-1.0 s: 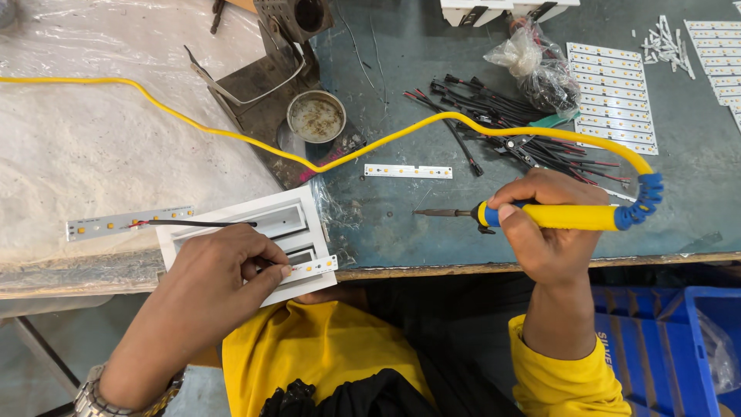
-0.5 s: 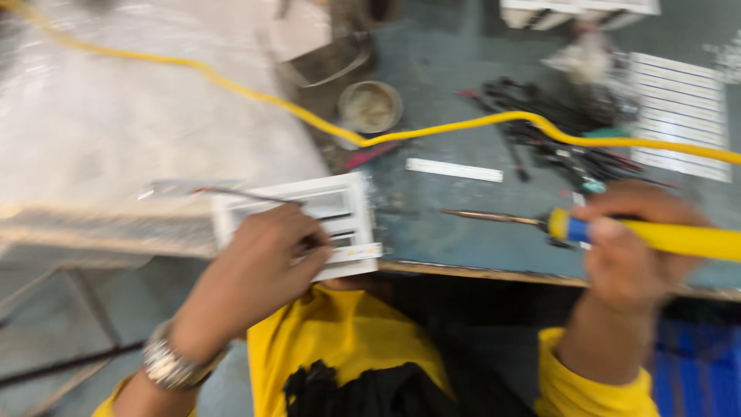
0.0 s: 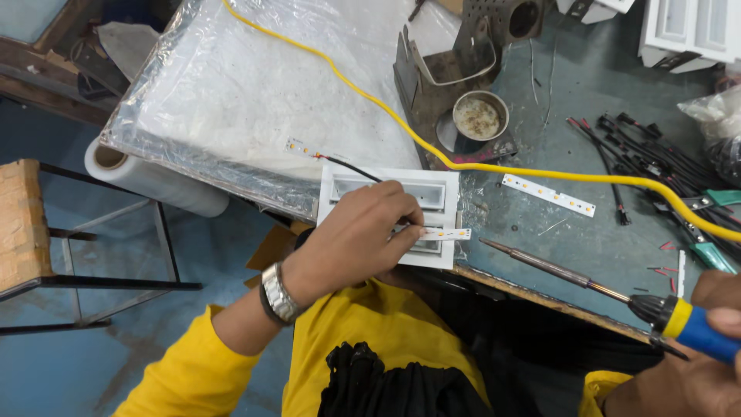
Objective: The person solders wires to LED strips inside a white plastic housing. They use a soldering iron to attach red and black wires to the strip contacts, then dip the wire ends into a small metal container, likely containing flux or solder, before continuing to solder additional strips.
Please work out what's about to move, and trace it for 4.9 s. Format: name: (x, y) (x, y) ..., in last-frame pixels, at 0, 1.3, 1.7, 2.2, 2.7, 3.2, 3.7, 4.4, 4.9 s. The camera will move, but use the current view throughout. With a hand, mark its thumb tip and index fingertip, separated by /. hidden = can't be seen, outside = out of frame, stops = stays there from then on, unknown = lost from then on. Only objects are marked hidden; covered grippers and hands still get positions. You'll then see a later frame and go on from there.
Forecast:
yellow and blue soldering iron: (683, 322) (700, 286) (627, 297) (583, 295) (574, 289) (564, 296) (564, 297) (555, 292) (551, 293)
white LED strip: (438, 234) (433, 225) (426, 226) (428, 223) (427, 223) (422, 225) stops
left hand: (417, 233)/(409, 229) (409, 229)/(393, 232) (407, 229)/(396, 231) (408, 223)/(398, 229) (410, 227)/(397, 232) (403, 232)/(390, 237) stops
right hand: (708, 312)/(704, 296) (722, 315)/(695, 292) (680, 307)/(655, 283) (577, 290)/(577, 269) (559, 279)/(560, 260) (540, 278)/(535, 259) (538, 276)/(535, 256) (528, 270)/(525, 256) (525, 274)/(521, 259)

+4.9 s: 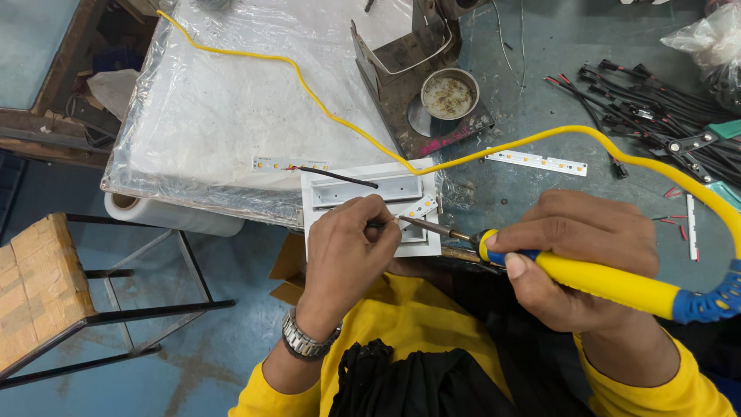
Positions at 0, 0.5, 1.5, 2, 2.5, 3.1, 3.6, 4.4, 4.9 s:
yellow and blue soldering iron: (538, 264) (546, 263) (599, 270) (596, 272) (567, 269) (545, 260) (550, 263) (639, 28) outside
right hand: (510, 248)/(505, 234) (517, 247)/(511, 231) (590, 258)/(584, 234) (578, 263)/(575, 237) (544, 257)/(541, 235) (519, 248)/(517, 229) (527, 248)/(530, 233) (630, 27)/(626, 9) outside

